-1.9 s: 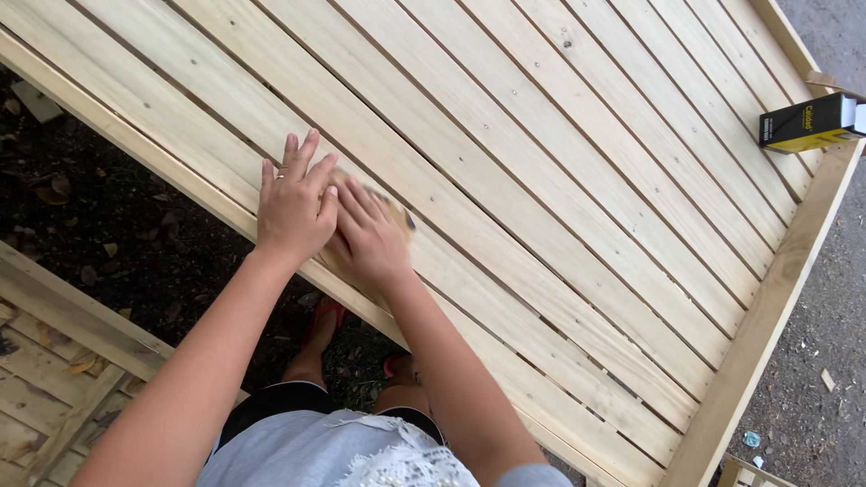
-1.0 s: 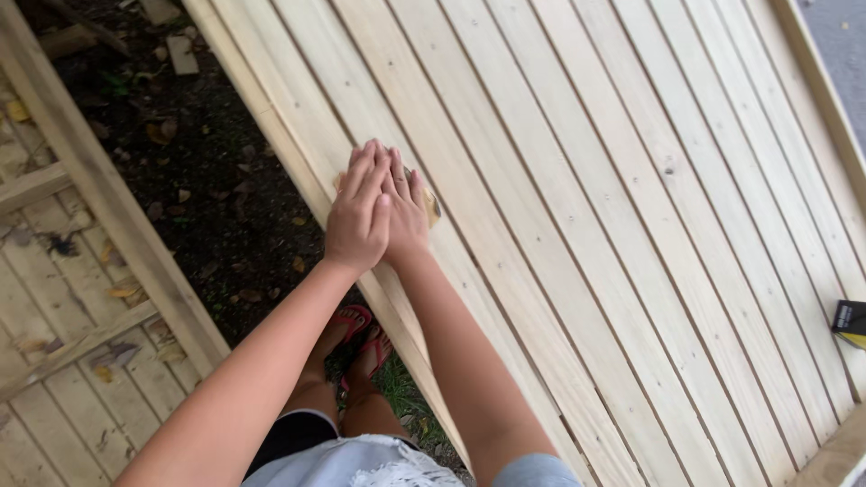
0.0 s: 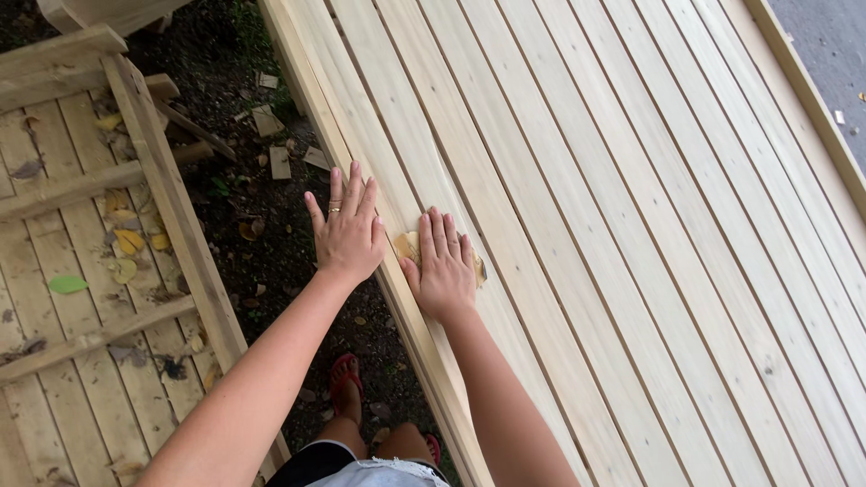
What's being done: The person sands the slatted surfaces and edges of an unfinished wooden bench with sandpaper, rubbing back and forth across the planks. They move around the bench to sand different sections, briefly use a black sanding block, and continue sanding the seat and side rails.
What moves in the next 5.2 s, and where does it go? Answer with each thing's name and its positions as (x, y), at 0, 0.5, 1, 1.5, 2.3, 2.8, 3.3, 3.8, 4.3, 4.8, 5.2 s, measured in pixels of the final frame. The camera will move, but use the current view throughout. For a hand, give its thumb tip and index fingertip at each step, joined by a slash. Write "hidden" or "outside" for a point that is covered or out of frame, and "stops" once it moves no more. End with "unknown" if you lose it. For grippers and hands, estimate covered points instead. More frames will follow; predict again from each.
tan sandpaper sheet: (437, 257) (402, 137) (357, 19) outside outside outside outside (516, 47) (476, 6) outside (578, 32)
left hand: (384, 209)/(374, 161) (368, 89)/(352, 44) outside outside outside outside outside outside outside outside outside
right hand: (398, 253)/(427, 207) (350, 128)/(371, 81) (303, 1)/outside outside outside outside outside (506, 25)/(547, 29) outside outside (565, 4)/(604, 8)

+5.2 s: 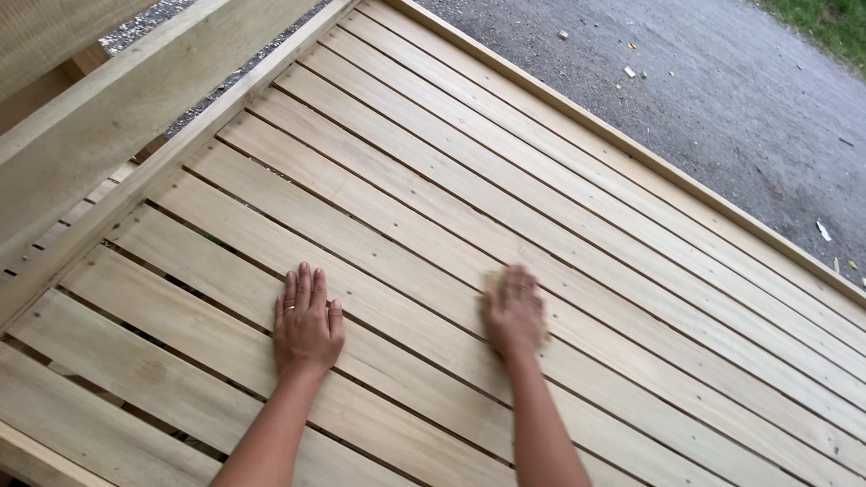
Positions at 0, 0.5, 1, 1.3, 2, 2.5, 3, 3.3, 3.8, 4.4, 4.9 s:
tan sandpaper sheet: (513, 300) (400, 350) outside (428, 367) outside (411, 252) (634, 403) (586, 377) (519, 406) (392, 393) outside
left hand: (339, 291)/(316, 251) (343, 290)/(325, 251) (349, 299)/(326, 254) (345, 302)/(337, 263) (363, 313)/(357, 265) (354, 305)/(352, 257) (349, 307)/(339, 264) (350, 308)/(339, 264) (345, 308)/(343, 261) (348, 312)/(347, 262) (350, 320)/(345, 268)
right hand: (484, 284)/(512, 257) (373, 342)/(403, 298) (652, 481)/outside (399, 349)/(436, 307) (652, 457)/(704, 474) (378, 238)/(407, 204) (614, 368)/(652, 365) (565, 340)/(608, 337) (485, 386)/(523, 353) (360, 385)/(392, 330) outside

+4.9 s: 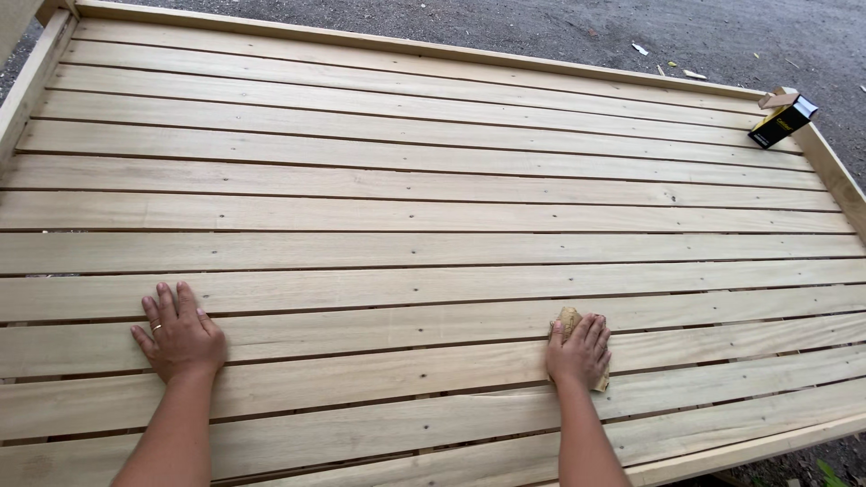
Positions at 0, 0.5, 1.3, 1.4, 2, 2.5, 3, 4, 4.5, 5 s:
tan sandpaper sheet: (579, 345) (452, 294) hidden hidden hidden hidden hidden (488, 284) (456, 282) (478, 299)
black sanding block with wooden handle: hidden hidden (457, 255) (461, 256) (469, 267) (476, 266) (469, 270) hidden hidden hidden
left hand: (206, 287)/(174, 247) (411, 256)/(397, 217) (407, 260)/(393, 228) (407, 260)/(393, 227) (408, 256)/(393, 223) (409, 257)/(394, 223) (410, 259)/(395, 225) (413, 260)/(398, 227) (405, 246)/(390, 216) (408, 245)/(395, 221)
right hand: (552, 308)/(596, 297) (408, 305)/(422, 255) (467, 251)/(454, 250) (468, 251)/(455, 251) (463, 261)/(450, 258) (462, 262)/(447, 260) (466, 264)/(450, 260) (459, 280)/(468, 244) (421, 283)/(423, 239) (452, 305)/(452, 260)

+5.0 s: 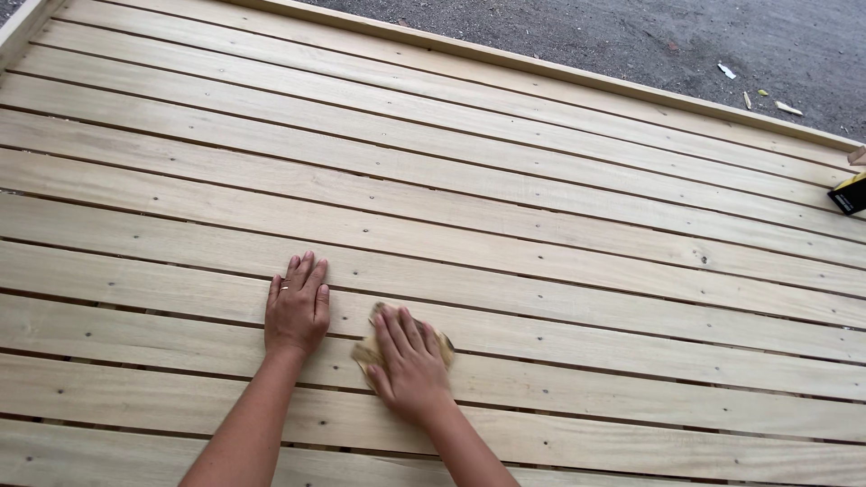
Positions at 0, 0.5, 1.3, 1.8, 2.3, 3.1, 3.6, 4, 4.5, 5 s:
tan sandpaper sheet: (402, 348) (433, 318) (388, 427) (454, 315) (626, 408) (584, 350) (588, 321) (586, 451) (616, 362) (572, 361)
left hand: (333, 270)/(329, 240) (333, 278)/(330, 240) (327, 285)/(329, 242) (330, 284)/(329, 241) (433, 311)/(431, 262) (521, 317)/(520, 267) (520, 316)/(518, 267) (518, 322)/(517, 272) (512, 325)/(512, 276) (494, 328)/(497, 283)
right hand: (367, 349)/(384, 296) (393, 312)/(424, 269) (350, 419)/(378, 360) (414, 296)/(452, 254) (586, 373)/(629, 349) (549, 314)/(586, 281) (558, 285)/(594, 258) (536, 419)/(569, 371) (577, 333)/(612, 303) (571, 329)/(585, 293)

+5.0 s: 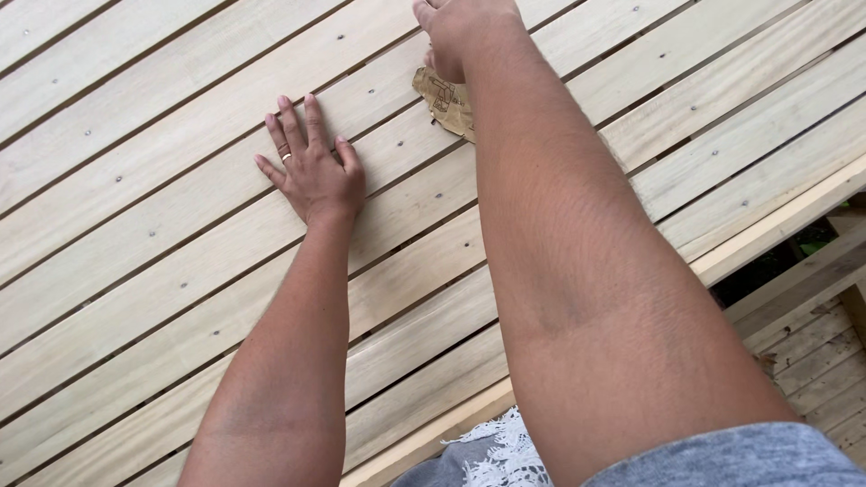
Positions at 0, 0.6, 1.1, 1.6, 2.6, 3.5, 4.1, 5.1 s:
tan sandpaper sheet: (451, 103) (520, 87) (507, 164) (511, 88) (719, 141) outside outside outside
left hand: (342, 134)/(303, 76) (344, 132)/(304, 69) (342, 121)/(302, 60) (342, 100)/(296, 29) (482, 94)/(448, 25) outside outside outside
right hand: (418, 63)/outside (453, 120)/(458, 56) (457, 183)/(446, 129) (454, 95)/(460, 9) (653, 155)/(699, 105) outside outside outside

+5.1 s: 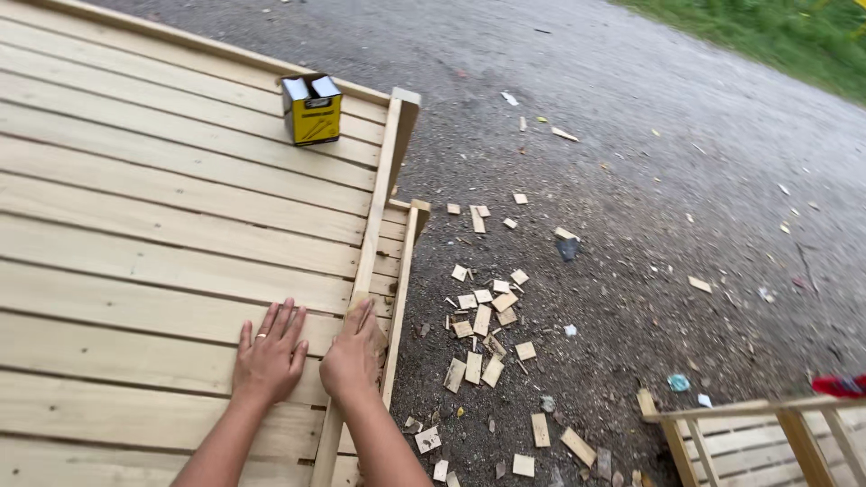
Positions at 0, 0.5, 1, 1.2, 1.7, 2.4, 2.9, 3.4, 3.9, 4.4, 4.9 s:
tan sandpaper sheet: (360, 319) (347, 310) (354, 261) (354, 232) (358, 186) (366, 137) (370, 125) (387, 90) (379, 100) stops
left hand: (311, 335)/(307, 294) (305, 335)/(302, 296) (298, 338)/(296, 301) (301, 302)/(285, 270) (318, 231)/(285, 210) (324, 245)/(279, 228) (316, 194)/(281, 193) (372, 112)/(345, 103) (350, 110)/(321, 110) (353, 112)/(324, 112) (356, 109)/(325, 105)
right hand: (335, 339)/(373, 298) (318, 324)/(353, 283) (324, 276)/(358, 240) (326, 240)/(357, 205) (336, 191)/(359, 158) (344, 140)/(363, 113) (352, 124)/(361, 100) (381, 107)/(374, 89) (375, 108)/(356, 79) (367, 99)/(354, 78) (360, 93)/(351, 75)

